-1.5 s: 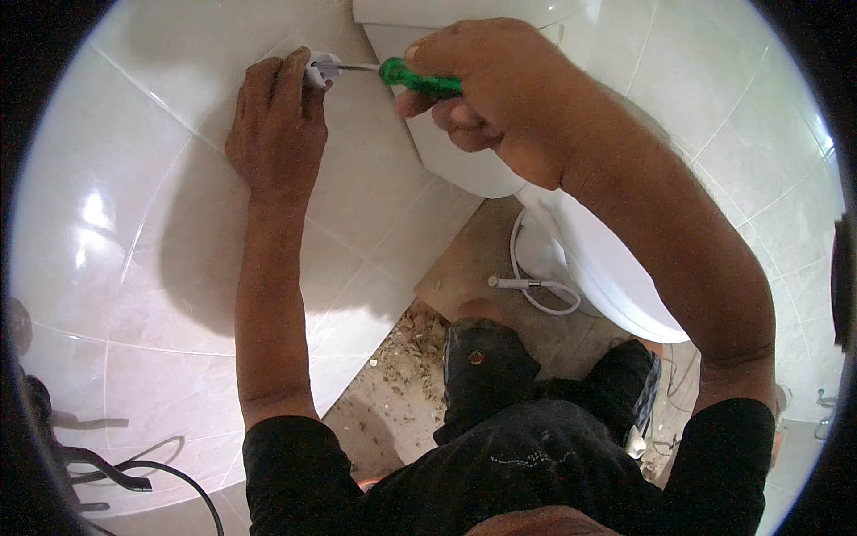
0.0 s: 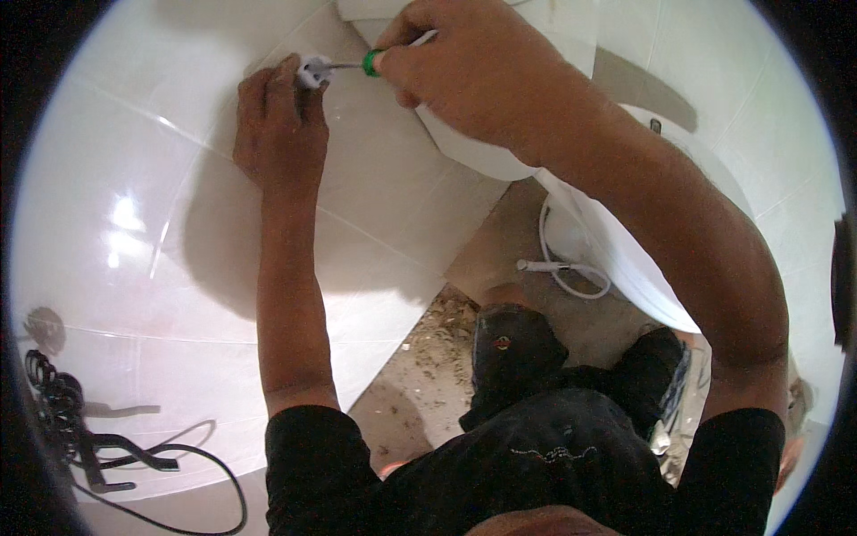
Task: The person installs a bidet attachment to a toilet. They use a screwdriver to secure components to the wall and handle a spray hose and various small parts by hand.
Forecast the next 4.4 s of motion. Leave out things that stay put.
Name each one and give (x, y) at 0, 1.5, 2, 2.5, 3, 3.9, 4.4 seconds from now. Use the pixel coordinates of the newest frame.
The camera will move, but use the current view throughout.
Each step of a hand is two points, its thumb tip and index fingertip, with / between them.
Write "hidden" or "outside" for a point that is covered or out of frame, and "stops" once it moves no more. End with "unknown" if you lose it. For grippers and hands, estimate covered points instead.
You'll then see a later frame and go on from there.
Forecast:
green-handled screwdriver: (372, 63) (350, 76) (372, 78) (372, 86) (348, 96) (362, 99) (346, 84)
left hand: (324, 82)/(298, 54) (304, 78)/(294, 52) (321, 78)/(303, 52) (306, 78)/(287, 53) (306, 79)/(282, 56) (302, 92)/(288, 62) (301, 83)/(284, 58)
right hand: (416, 48)/(422, 69) (400, 89)/(418, 91) (392, 91)/(382, 70) (390, 114)/(365, 96) (384, 125)/(387, 104) (386, 111)/(387, 101) (367, 109)/(395, 110)

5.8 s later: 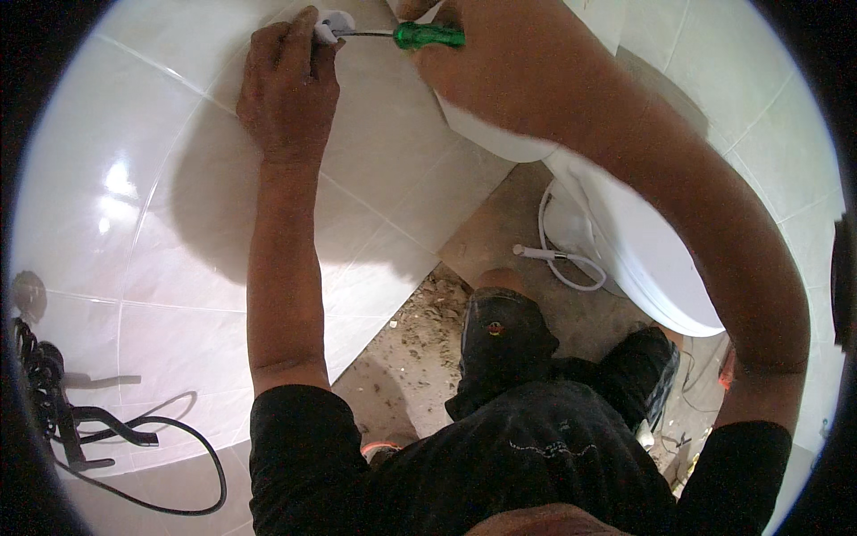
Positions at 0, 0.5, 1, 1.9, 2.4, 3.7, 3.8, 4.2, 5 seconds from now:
green-handled screwdriver: (406, 36) (398, 44) (407, 52) (396, 19) (366, 28) (383, 31) (397, 29) (361, 47) (391, 35)
left hand: (330, 37)/(322, 8) (327, 42)/(312, 16) (316, 50)/(299, 20) (319, 43)/(304, 17) (322, 44)/(311, 16) (332, 39)/(313, 14) (337, 35)/(315, 10) (302, 68)/(308, 68) (292, 32)/(345, 29)
right hand: (449, 49)/(446, 39) (421, 48)/(430, 39) (430, 78)/(432, 72) (430, 48)/(464, 35) (422, 55)/(404, 29) (423, 31)/(429, 15) (424, 33)/(427, 14) (409, 86)/(397, 62) (423, 47)/(423, 30)

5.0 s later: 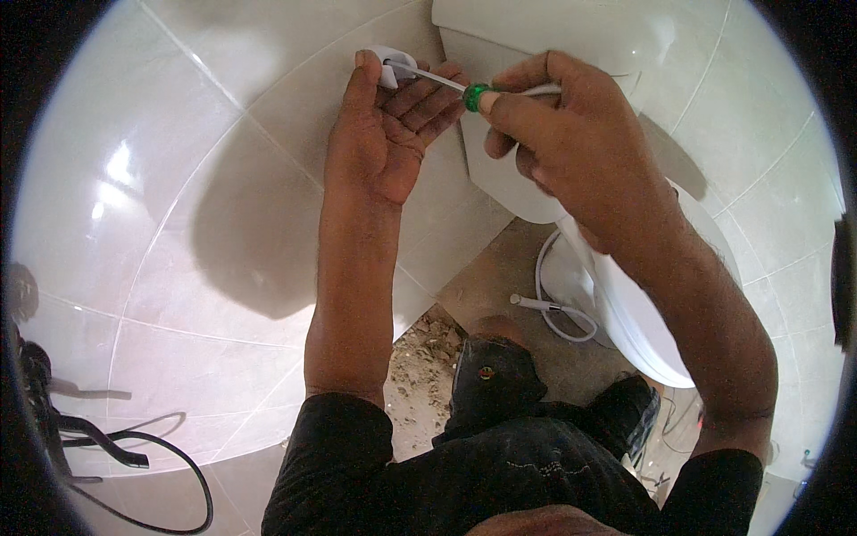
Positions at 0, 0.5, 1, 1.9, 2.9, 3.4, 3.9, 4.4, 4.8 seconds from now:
green-handled screwdriver: (474, 96) (480, 98) (491, 94) (524, 98) (507, 143) (474, 119) (482, 116) (487, 122) (480, 110)
left hand: (356, 59)/(408, 69) (366, 58)/(412, 68) (376, 56)/(419, 66) (378, 53)/(426, 62) (356, 83)/(373, 96) (367, 64)/(392, 86) (410, 96)/(446, 104) (436, 92)/(468, 97) (428, 80)/(463, 85)
right hand: (506, 119)/(503, 98) (504, 115)/(505, 79) (510, 119)/(508, 102) (534, 107)/(532, 95) (529, 180)/(527, 149) (487, 152)/(486, 128) (500, 144)/(504, 134) (505, 137)/(504, 132) (503, 121)/(499, 101)

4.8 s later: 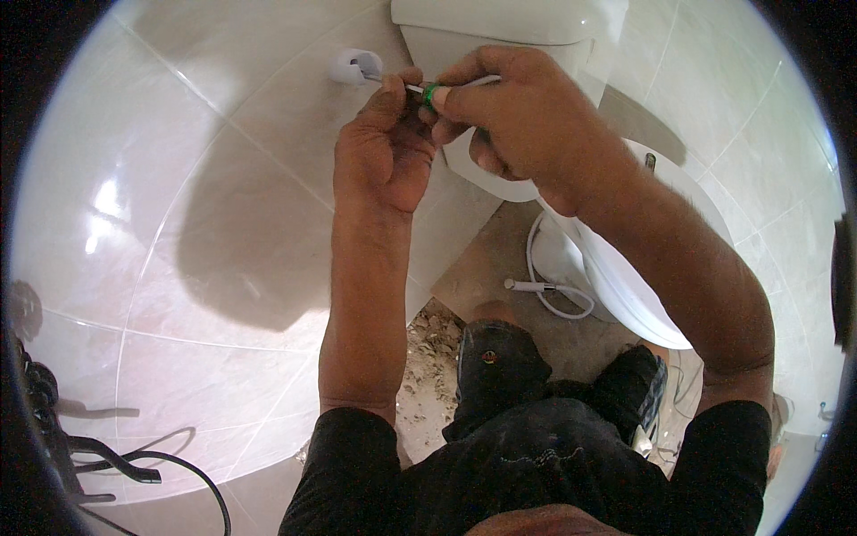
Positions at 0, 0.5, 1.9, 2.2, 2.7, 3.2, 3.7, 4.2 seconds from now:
green-handled screwdriver: (431, 96) (451, 95) (530, 293) (568, 313) outside (349, 25) (369, 27) (433, 67)
white bidet sprayer with hose: (525, 285) (525, 285) (504, 285) (509, 289) outside outside outside (319, 15)
left hand: (382, 78)/(416, 77) (390, 75)/(406, 75) (487, 396)/(462, 368) (537, 289)/(499, 242) (434, 243)/(428, 229) (489, 349)/(490, 343) (496, 345)/(494, 341) (493, 342)/(491, 337)
right hand: (450, 102)/(446, 85) (448, 94)/(454, 101) (516, 313)/(522, 298) (525, 322)/(534, 288) (376, 3)/(409, 13) outside (333, 16)/(344, 8) (392, 45)/(391, 34)

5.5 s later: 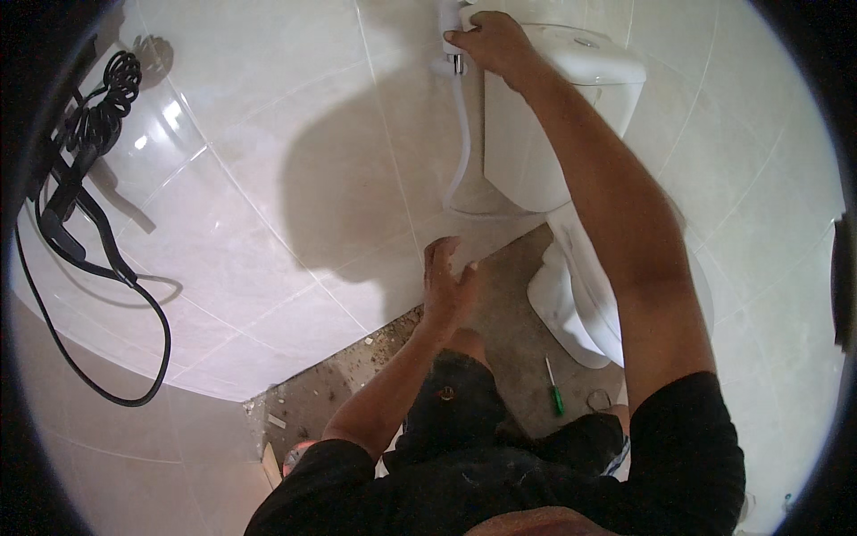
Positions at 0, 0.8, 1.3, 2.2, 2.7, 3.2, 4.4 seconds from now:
white bidet sprayer with hose: (451, 27) (519, 9) (480, 13) (479, 15) (445, 26) (461, 32) hidden
left hand: (470, 260)/(456, 234) (487, 146)/(490, 133) (464, 125)/(472, 124) (467, 171)/(463, 163) (475, 345)/(476, 340) (474, 346)/(474, 342) (482, 356)/(480, 341)
right hand: (452, 36)/(470, 41) (495, 3)/(490, 17) (458, 23)/(477, 27) (462, 22)/(487, 23) (437, 21)/(471, 20) (440, 41)/(474, 25) (553, 402)/(563, 390)

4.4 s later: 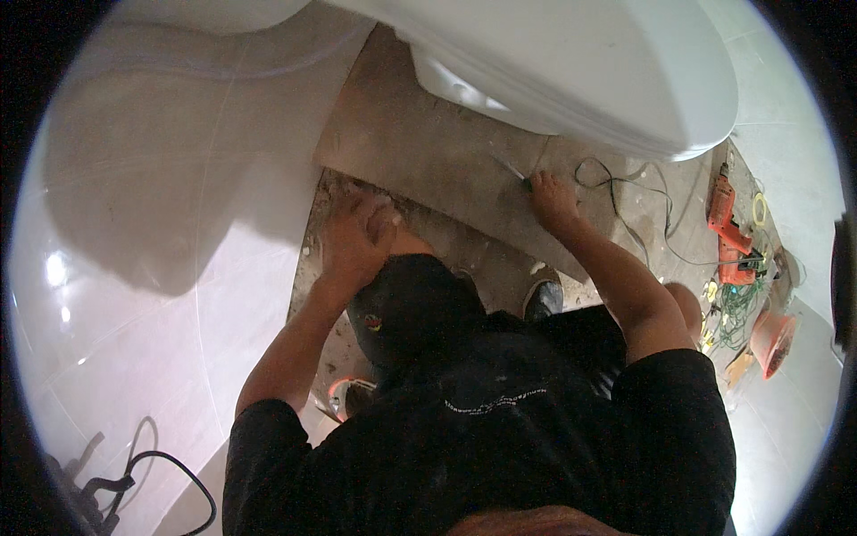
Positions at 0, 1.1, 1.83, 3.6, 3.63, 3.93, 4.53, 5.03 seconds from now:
green-handled screwdriver: (525, 181) (613, 296) (650, 425) outside outside (744, 526) (650, 434) (629, 437)
left hand: (388, 226)/(377, 207) (464, 356)/(458, 333) (781, 295)/(756, 280) (782, 468)/(783, 460) (780, 469)/(781, 461) (752, 479)/(752, 474) (737, 483)/(727, 483) (737, 484)/(728, 483)
right hand: (526, 198)/(531, 177) (624, 305)/(619, 307) (675, 435)/(660, 438) outside outside (736, 493)/(738, 490) (654, 457)/(655, 451) (631, 451)/(632, 447)

